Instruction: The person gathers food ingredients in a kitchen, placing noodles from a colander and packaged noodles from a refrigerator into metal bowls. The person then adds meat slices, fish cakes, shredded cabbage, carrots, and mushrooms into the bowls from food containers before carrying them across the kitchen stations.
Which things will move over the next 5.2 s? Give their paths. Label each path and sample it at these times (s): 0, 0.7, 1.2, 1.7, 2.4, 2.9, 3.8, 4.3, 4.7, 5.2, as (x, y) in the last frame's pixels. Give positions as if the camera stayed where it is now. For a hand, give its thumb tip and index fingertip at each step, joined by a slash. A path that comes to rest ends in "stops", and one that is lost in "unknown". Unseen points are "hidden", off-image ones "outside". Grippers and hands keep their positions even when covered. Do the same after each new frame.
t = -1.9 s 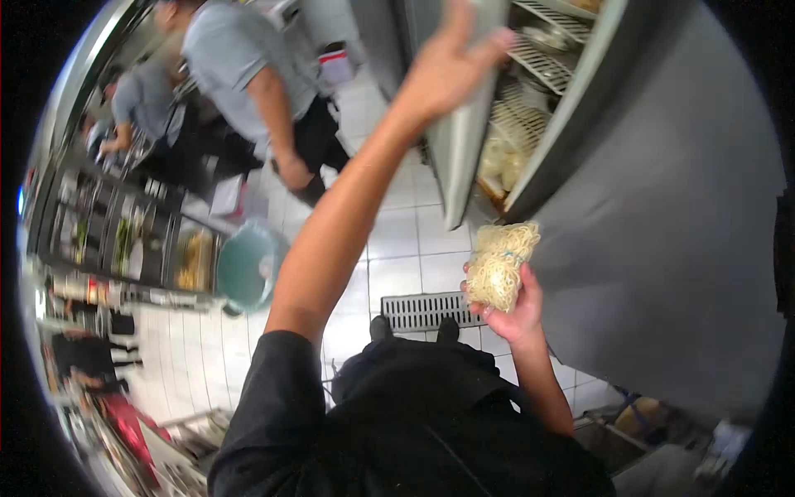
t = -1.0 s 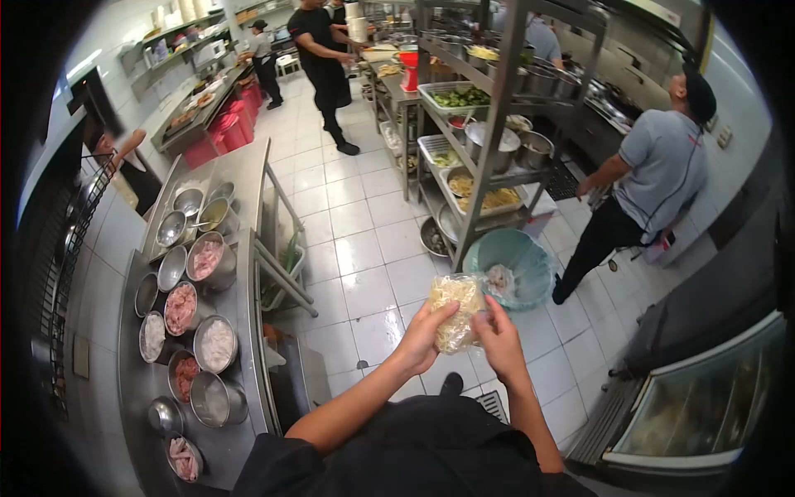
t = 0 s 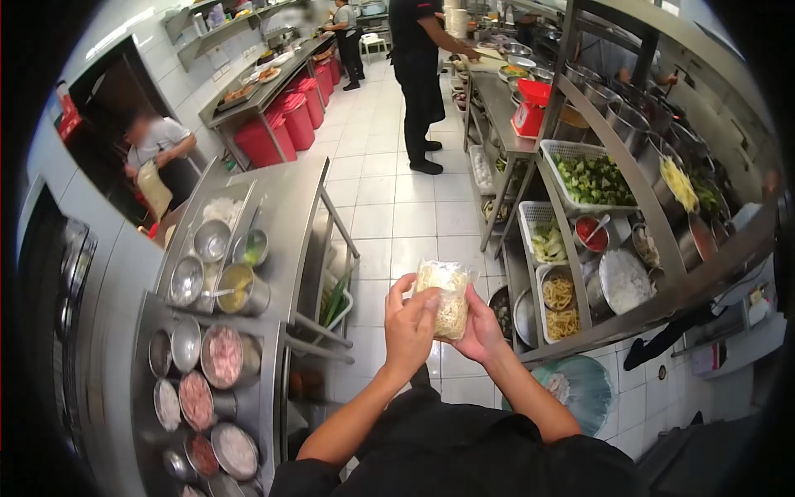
clear plastic noodle bag: (443, 298) (490, 133) (489, 93) (504, 74) (512, 47) (481, 78) (496, 50) (493, 119) (491, 159) (451, 201)
portion of yellow noodles: (443, 301) (497, 149) (494, 94) (502, 74) (509, 49) (476, 74) (483, 79) (489, 77) stops
steel bowl: hidden hidden (519, 75) (528, 92) (514, 73) (480, 79) (487, 80) stops
left hand: (435, 298)/(437, 289) (461, 94)/(464, 98) (490, 81)/(487, 84) (518, 90)/(515, 89) (508, 70)/(507, 70) (469, 81)/(469, 79) (473, 80)/(474, 80) (482, 81)/(485, 81) (504, 86)/(501, 92) (512, 98)/(513, 100)
right hand: (474, 284)/(441, 283) (506, 156)/(498, 154) (501, 100)/(496, 101) (502, 76)/(509, 83) (503, 48)/(518, 53) (481, 79)/(482, 79) (507, 49)/(509, 50) (496, 120)/(499, 123) (478, 155)/(482, 168) (436, 202)/(440, 209)

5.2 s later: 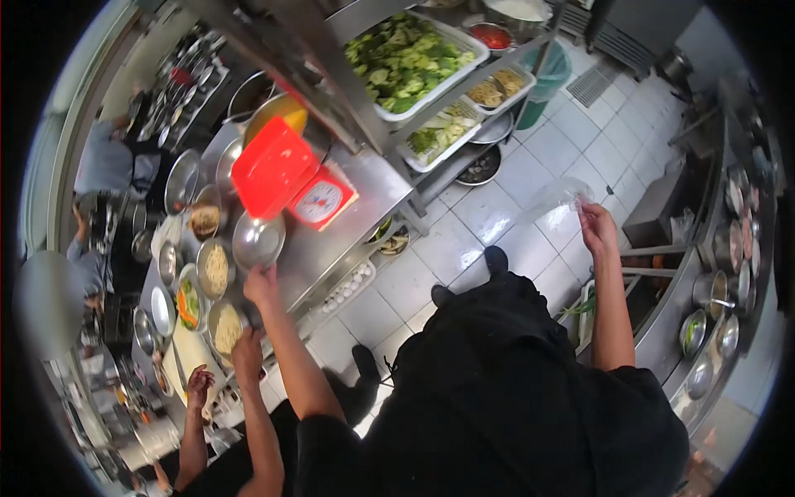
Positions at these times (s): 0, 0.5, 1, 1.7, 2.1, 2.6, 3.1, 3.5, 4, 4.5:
clear plastic noodle bag: (556, 201) (588, 115) hidden hidden hidden hidden hidden hidden hidden hidden
steel bowl: (258, 240) (263, 263) (275, 253) (263, 248) (289, 274) (495, 47) (480, 21) (479, 20) (484, 6) (494, 6)
left hand: (258, 264)/(258, 263) (266, 290)/(267, 286) (275, 273)/(278, 276) (257, 275)/(259, 276) (304, 322)/(305, 324) (489, 93)/(484, 92) (473, 49)/(469, 52) (472, 47)/(468, 50) (475, 24)/(470, 27) (486, 25)/(481, 27)
right hand: (587, 203)/(582, 198) (603, 112)/(601, 109) (575, 59)/(571, 59) (552, 159)/(548, 158) (539, 74)/(537, 69) outside outside outside outside outside

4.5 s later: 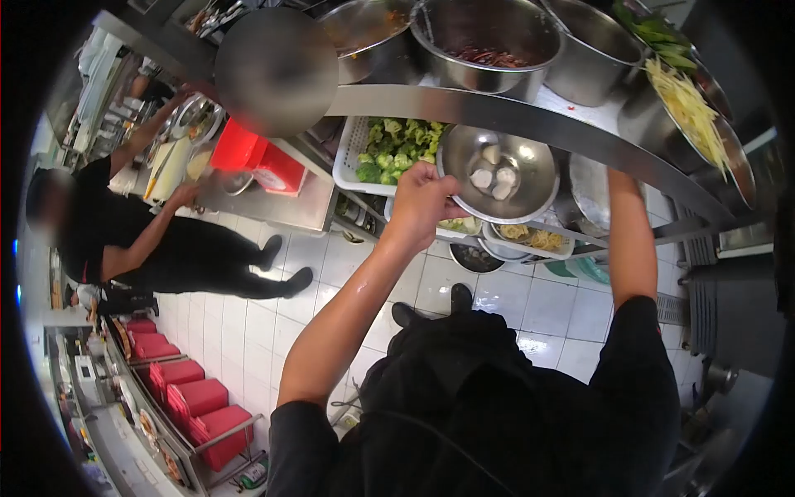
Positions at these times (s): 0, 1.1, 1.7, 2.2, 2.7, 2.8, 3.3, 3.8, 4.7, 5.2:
steel bowl: (497, 171) (497, 167) (506, 177) (496, 183) (396, 284) (380, 292) (380, 287) (380, 281) (384, 279) (386, 279)
handful of round fish balls: (493, 180) (493, 167) (503, 184) (495, 189) (396, 287) (378, 293) (376, 287) (377, 282) (381, 280) (383, 280)
handful of pale fish cake slices: hidden hidden (515, 160) (509, 174) (401, 276) (383, 285) (378, 280) (377, 274) (382, 273) (385, 272)
left hand: (458, 183)/(446, 180) (458, 177)/(449, 174) (470, 191)/(459, 191) (459, 200)/(449, 199) (366, 311)/(359, 302) (358, 319)/(351, 312) (370, 313)/(364, 309) (374, 307)/(368, 304) (377, 301)/(372, 298) (378, 302)/(373, 297)
right hand: (564, 109)/(568, 107) (620, 126)/(624, 127) (527, 141)/(527, 133) (519, 160)/(514, 149) (474, 254)/(471, 236) (455, 265)/(456, 247) (435, 208)/(457, 194) (419, 212)/(428, 189) (469, 206)/(463, 196) (481, 206)/(477, 199)

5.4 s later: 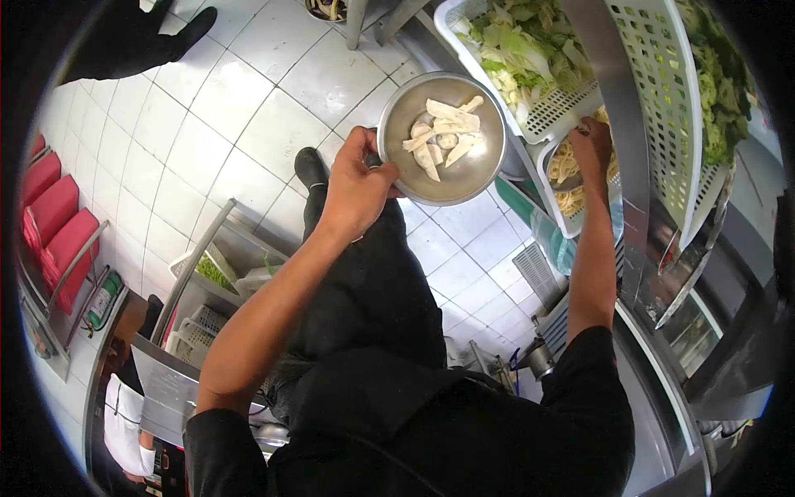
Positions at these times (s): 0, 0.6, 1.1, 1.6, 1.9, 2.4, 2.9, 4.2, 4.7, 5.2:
steel bowl: (442, 138) (445, 142) (445, 142) (445, 144) (443, 147) (446, 148) (446, 148) (447, 151) (439, 148) (425, 133)
handful of round fish balls: (435, 137) (438, 141) (438, 142) (437, 141) (437, 146) (437, 145) (438, 145) (440, 148) (432, 143) (417, 131)
handful of pale fish cake slices: (450, 125) (453, 129) (452, 129) (452, 132) (450, 135) (453, 135) (454, 136) (453, 138) (446, 133) (431, 119)
left hand: (400, 167)/(391, 152) (400, 170)/(392, 155) (399, 170)/(392, 156) (402, 172)/(393, 157) (401, 176)/(393, 161) (400, 177)/(393, 163) (399, 177)/(395, 161) (399, 179)/(394, 164) (393, 179)/(386, 165) (380, 166)/(371, 153)
right hand: (576, 126)/(584, 117) (574, 116)/(584, 113) (572, 107)/(580, 115) (553, 112)/(577, 98) (545, 101)/(548, 98) (554, 132)/(545, 115) (572, 129)/(569, 120) (584, 164)/(596, 159) (549, 86)/(558, 77) (599, 174)/(613, 175)

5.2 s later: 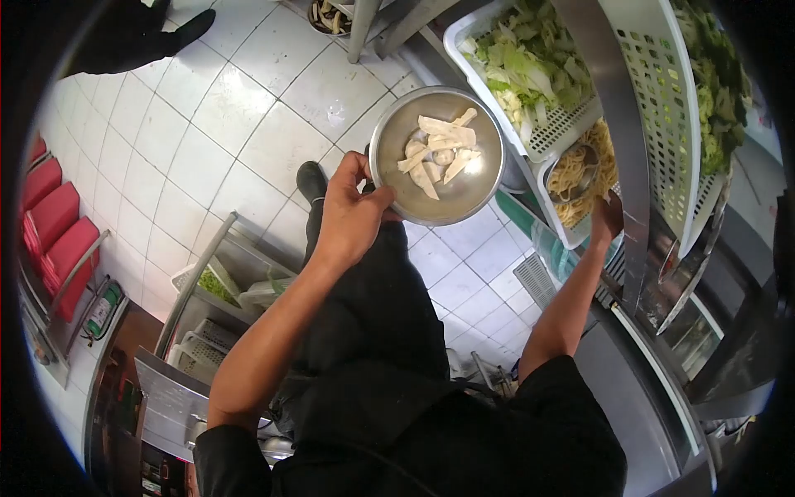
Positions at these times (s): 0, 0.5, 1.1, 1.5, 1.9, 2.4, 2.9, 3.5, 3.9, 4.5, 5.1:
steel bowl: (437, 155) (433, 154) (518, 99) (512, 102) (507, 105) (486, 106) (275, 128) (94, 71) (131, 3) outside outside
handful of round fish balls: (430, 154) (426, 151) (504, 99) hidden hidden hidden hidden hidden hidden hidden hidden
handful of pale fish cake slices: (443, 142) (438, 140) (513, 89) hidden hidden hidden hidden hidden hidden hidden hidden
handful of chopped cabbage: hidden (535, 67) (567, 99) (514, 98) (493, 93) (477, 108) (271, 130) (93, 76) (128, 8) outside outside
left hand: (393, 188)/(385, 175) (394, 192)/(383, 178) (486, 122)/(475, 109) (475, 118)/(468, 109) (464, 125)/(459, 111) (441, 126)/(428, 118) (252, 171)/(243, 164) (92, 113)/(87, 113) (119, 38)/(116, 38) outside (174, 3)/(174, 6)
right hand: (599, 187)/(613, 187) (513, 80)/(535, 66) (566, 107)/(578, 106) (526, 124)/(560, 95) (486, 104)/(506, 80) (538, 101)/(543, 89) (297, 57)/(305, 31) outside unknown

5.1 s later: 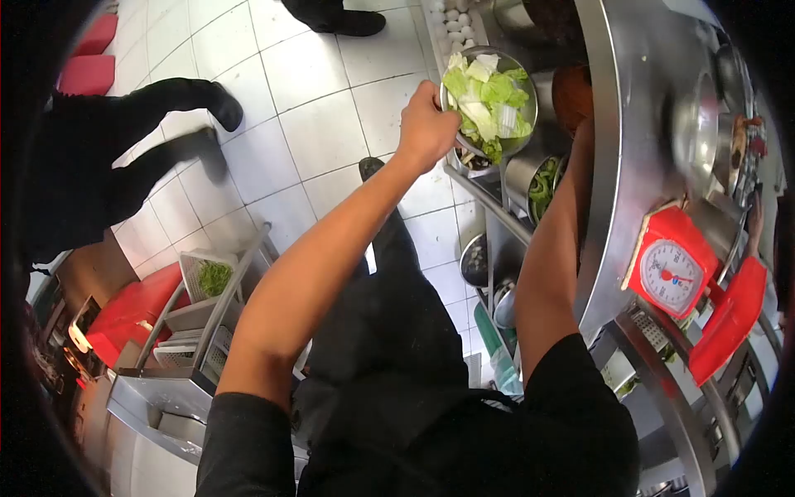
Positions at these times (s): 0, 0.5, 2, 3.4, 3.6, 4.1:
steel bowl: (488, 103) (484, 103) outside hidden hidden hidden
handful of chopped cabbage: (484, 101) (469, 101) (189, 22) hidden hidden hidden
handful of carrot sticks: hidden (510, 97) outside hidden hidden hidden
left hand: (454, 117)/(448, 112) (444, 126)/(434, 115) (182, 77)/(171, 77) unknown
right hand: (588, 108)/(596, 106) (527, 117)/(536, 105) unknown

